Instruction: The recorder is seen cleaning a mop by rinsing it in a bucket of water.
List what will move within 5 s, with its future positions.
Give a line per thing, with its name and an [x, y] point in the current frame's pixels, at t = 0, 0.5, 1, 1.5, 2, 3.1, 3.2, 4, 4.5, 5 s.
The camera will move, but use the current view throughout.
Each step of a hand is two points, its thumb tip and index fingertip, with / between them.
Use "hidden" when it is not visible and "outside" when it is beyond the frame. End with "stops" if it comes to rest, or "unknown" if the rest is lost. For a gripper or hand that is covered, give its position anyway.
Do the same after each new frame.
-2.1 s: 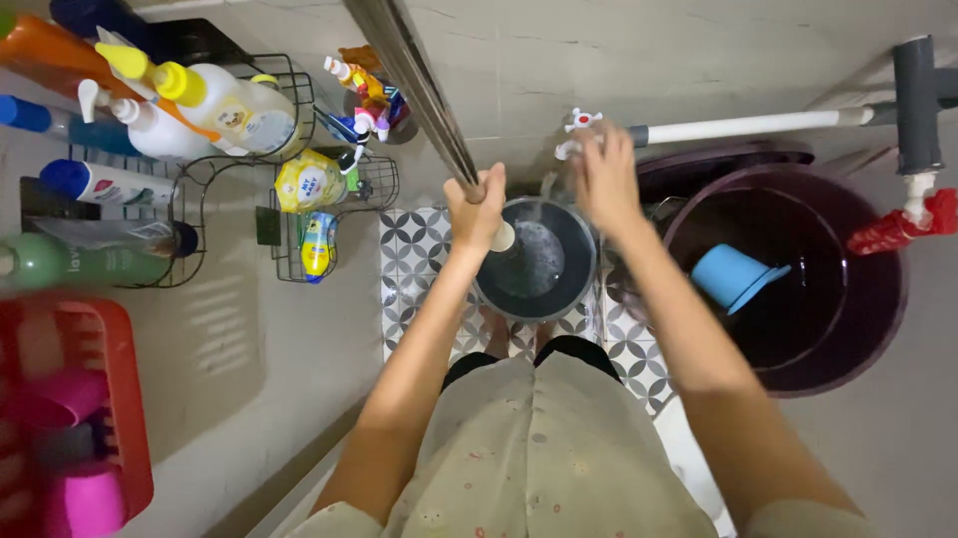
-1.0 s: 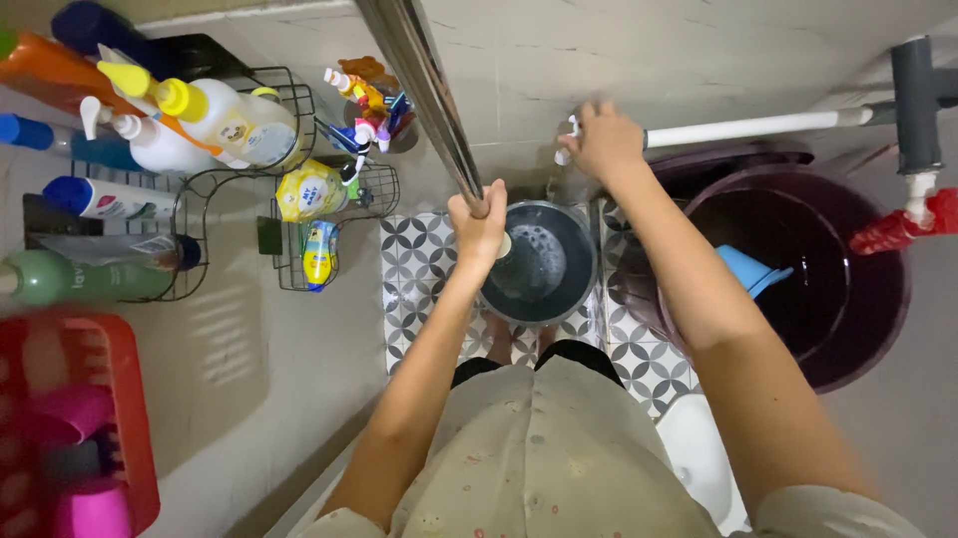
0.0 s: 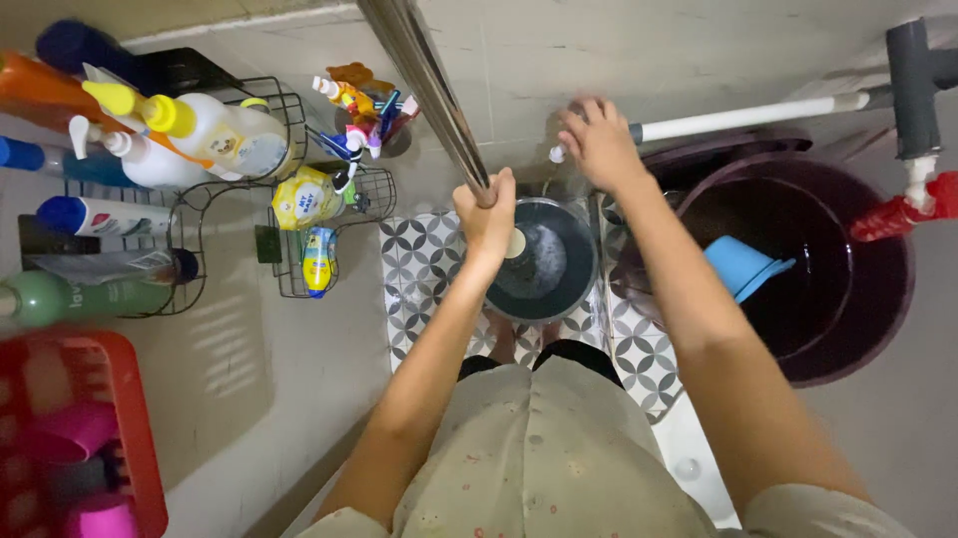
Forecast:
mop with steel handle: [476, 179] [494, 179] [492, 176] [508, 160] [529, 156] [541, 159] [544, 156] [569, 148] [586, 152] [565, 113]
white tap handle with red dot: [578, 123] [568, 129] [539, 128] stops
left hand: [507, 169]/[502, 203] [517, 173]/[512, 200] [514, 175]/[509, 203] [521, 152]/[516, 193] [533, 162]/[525, 196] [553, 157]/[536, 181] [559, 160]/[537, 184] [584, 178]/[573, 151] [613, 184]/[592, 157] [583, 96]/[560, 140]
right hand: [564, 137]/[560, 103] [558, 146]/[555, 129] [560, 177]/[558, 138] [506, 264]/[523, 221] [513, 197]/[519, 187] [495, 194]/[519, 157] [504, 186]/[517, 161] [522, 196]/[534, 152] [537, 168]/[539, 150] [516, 183]/[515, 154]

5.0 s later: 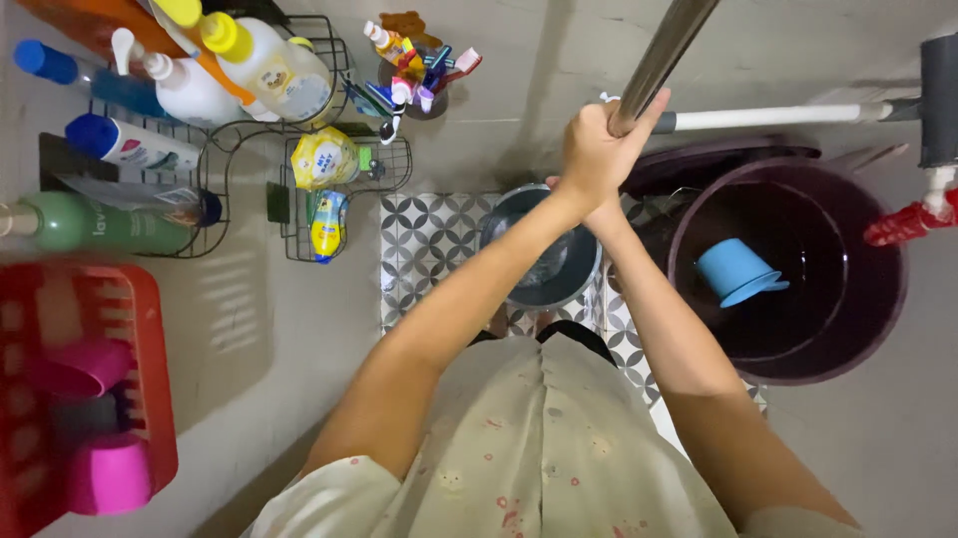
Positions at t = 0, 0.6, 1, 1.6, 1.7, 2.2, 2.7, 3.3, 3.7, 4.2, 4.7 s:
mop with steel handle: [624, 120] [594, 129] [535, 150] [377, 285] [355, 321] [325, 375] [239, 412] outside outside outside outside
left hand: [658, 99]/[622, 141] [605, 184]/[602, 141] [488, 215]/[488, 194] [364, 354]/[356, 348] [346, 379]/[338, 370] [294, 502]/[272, 507] [276, 506]/[254, 510] outside outside outside outside
right hand: [555, 184]/[558, 157] [529, 208]/[534, 172] [493, 211]/[510, 207] [357, 361]/[374, 350] [346, 394]/[358, 380] [337, 450]/[352, 435] [273, 482]/[288, 463] outside outside outside outside

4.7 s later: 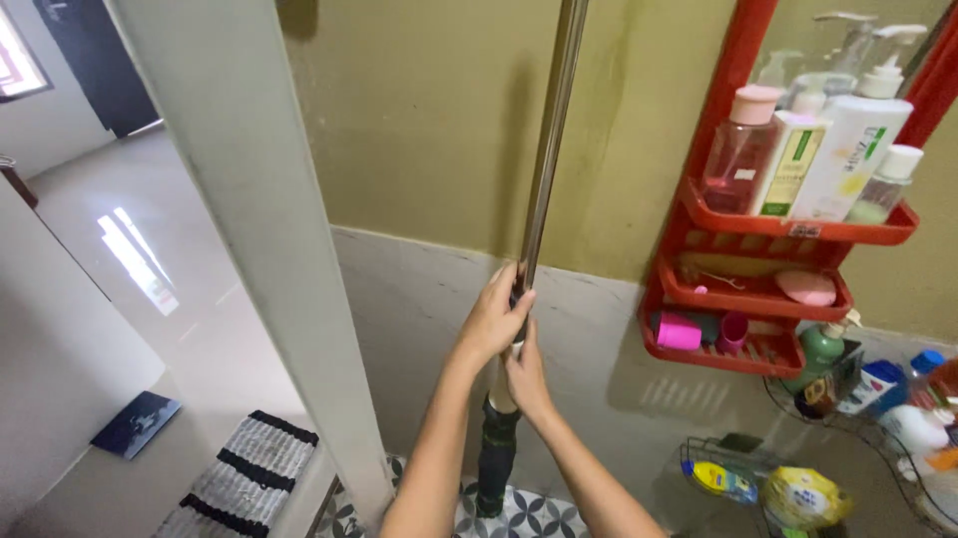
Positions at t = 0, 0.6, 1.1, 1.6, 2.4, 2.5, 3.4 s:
mop with steel handle: [528, 266] [500, 213] [496, 206] [496, 191] [495, 181] [496, 180] [501, 98]
left hand: [531, 291]/[523, 270] [504, 241]/[497, 225] [502, 227]/[486, 211] [500, 220]/[488, 203] [499, 225]/[488, 198] [499, 224]/[489, 191] [520, 44]/[484, 0]
right hand: [502, 341]/[523, 305] [485, 294]/[500, 274] [476, 277]/[492, 251] [474, 268]/[490, 244] [484, 274]/[495, 249] [486, 276]/[495, 255] [487, 191]/[502, 166]

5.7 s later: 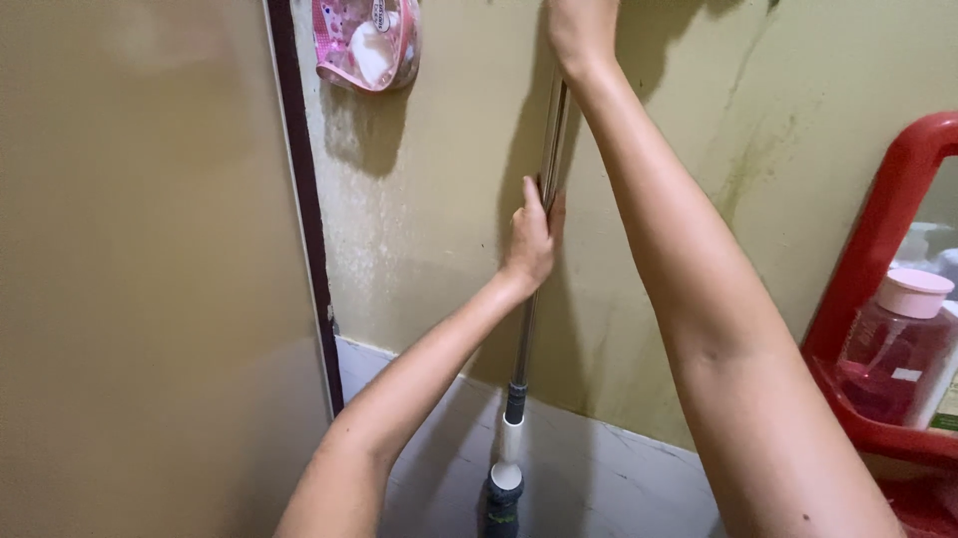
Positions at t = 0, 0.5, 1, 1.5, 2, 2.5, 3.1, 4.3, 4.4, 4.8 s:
mop with steel handle: [536, 269] [541, 285] [546, 288] [528, 321] outside stops
left hand: [559, 195]/[540, 181] [570, 208]/[553, 197] [569, 220]/[545, 203] [553, 247]/[524, 207] [552, 279]/[524, 227] outside/[453, 537] outside unknown

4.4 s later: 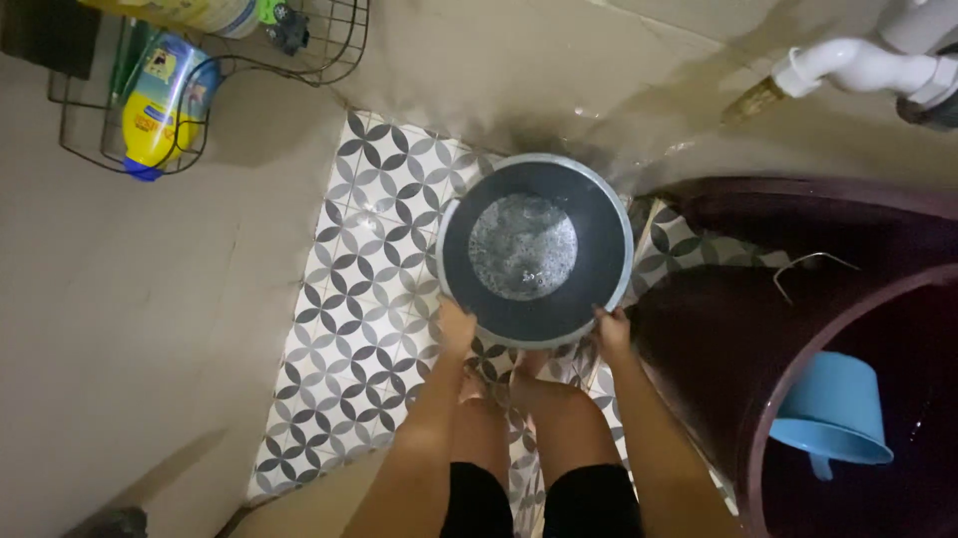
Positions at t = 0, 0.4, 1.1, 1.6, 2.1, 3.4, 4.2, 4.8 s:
gray plastic bucket: [534, 251] [522, 240] [572, 192] [591, 179] [641, 192] [540, 235] [498, 278] [528, 277]
white tap handle with red dot: hidden [949, 15] [949, 15] [949, 15] [949, 15] [949, 15] [747, 31] [719, 72]
left hand: [463, 294]/[436, 279] [443, 296]/[407, 283] [462, 293]/[466, 287] [468, 283]/[482, 270] [467, 272]/[482, 267] [411, 268]/[395, 255] [427, 278]/[396, 270] [425, 287]/[413, 271]
right hand: [595, 301]/[598, 294] [567, 255]/[569, 255] [470, 265]/[472, 243] [459, 281]/[462, 257] [439, 278]/[444, 248] [611, 294]/[617, 282] [733, 44]/outside [727, 98]/[722, 69]

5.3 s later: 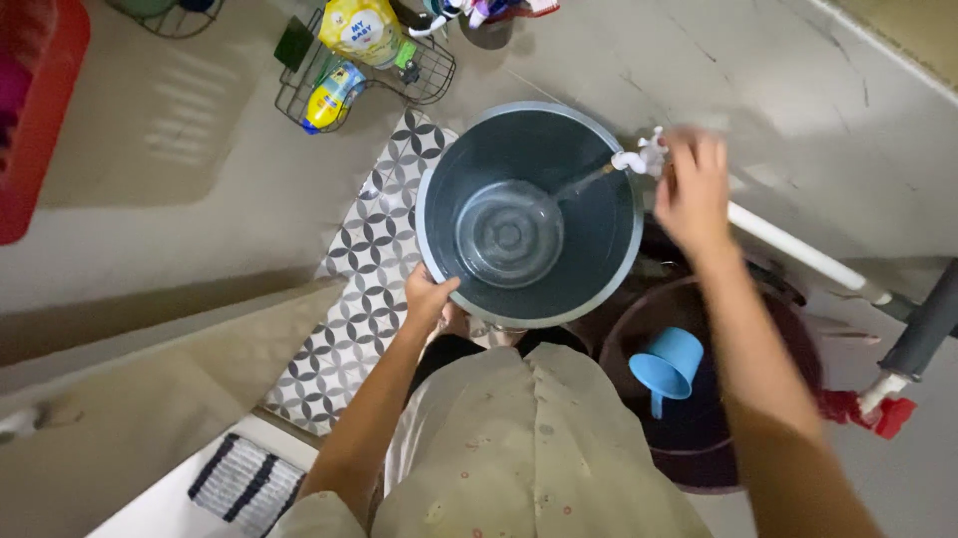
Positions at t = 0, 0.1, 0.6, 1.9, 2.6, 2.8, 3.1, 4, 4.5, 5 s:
gray plastic bucket: [528, 217] [531, 227] [547, 239] [545, 234] [540, 230] [535, 235] [557, 247] [524, 251] [541, 271] [550, 269]
white tap handle with red dot: [656, 146] [736, 136] stops
left hand: [456, 282]/[450, 262] [462, 286]/[456, 269] [470, 294]/[461, 272] [478, 289]/[468, 271] [459, 270]/[447, 265] [491, 270]/[464, 257] [568, 271]/[549, 247] [531, 267]/[525, 241] [472, 293]/[472, 260] [442, 265]/[445, 272]
right hand: [661, 186]/[659, 162] [648, 209]/[645, 200] [568, 199]/[557, 206] [623, 216]/[622, 208] [635, 227]/[639, 231] [606, 242]/[610, 234] [562, 263]/[555, 251] [660, 210]/[665, 197] [634, 254]/[640, 262] [606, 247]/[631, 245]

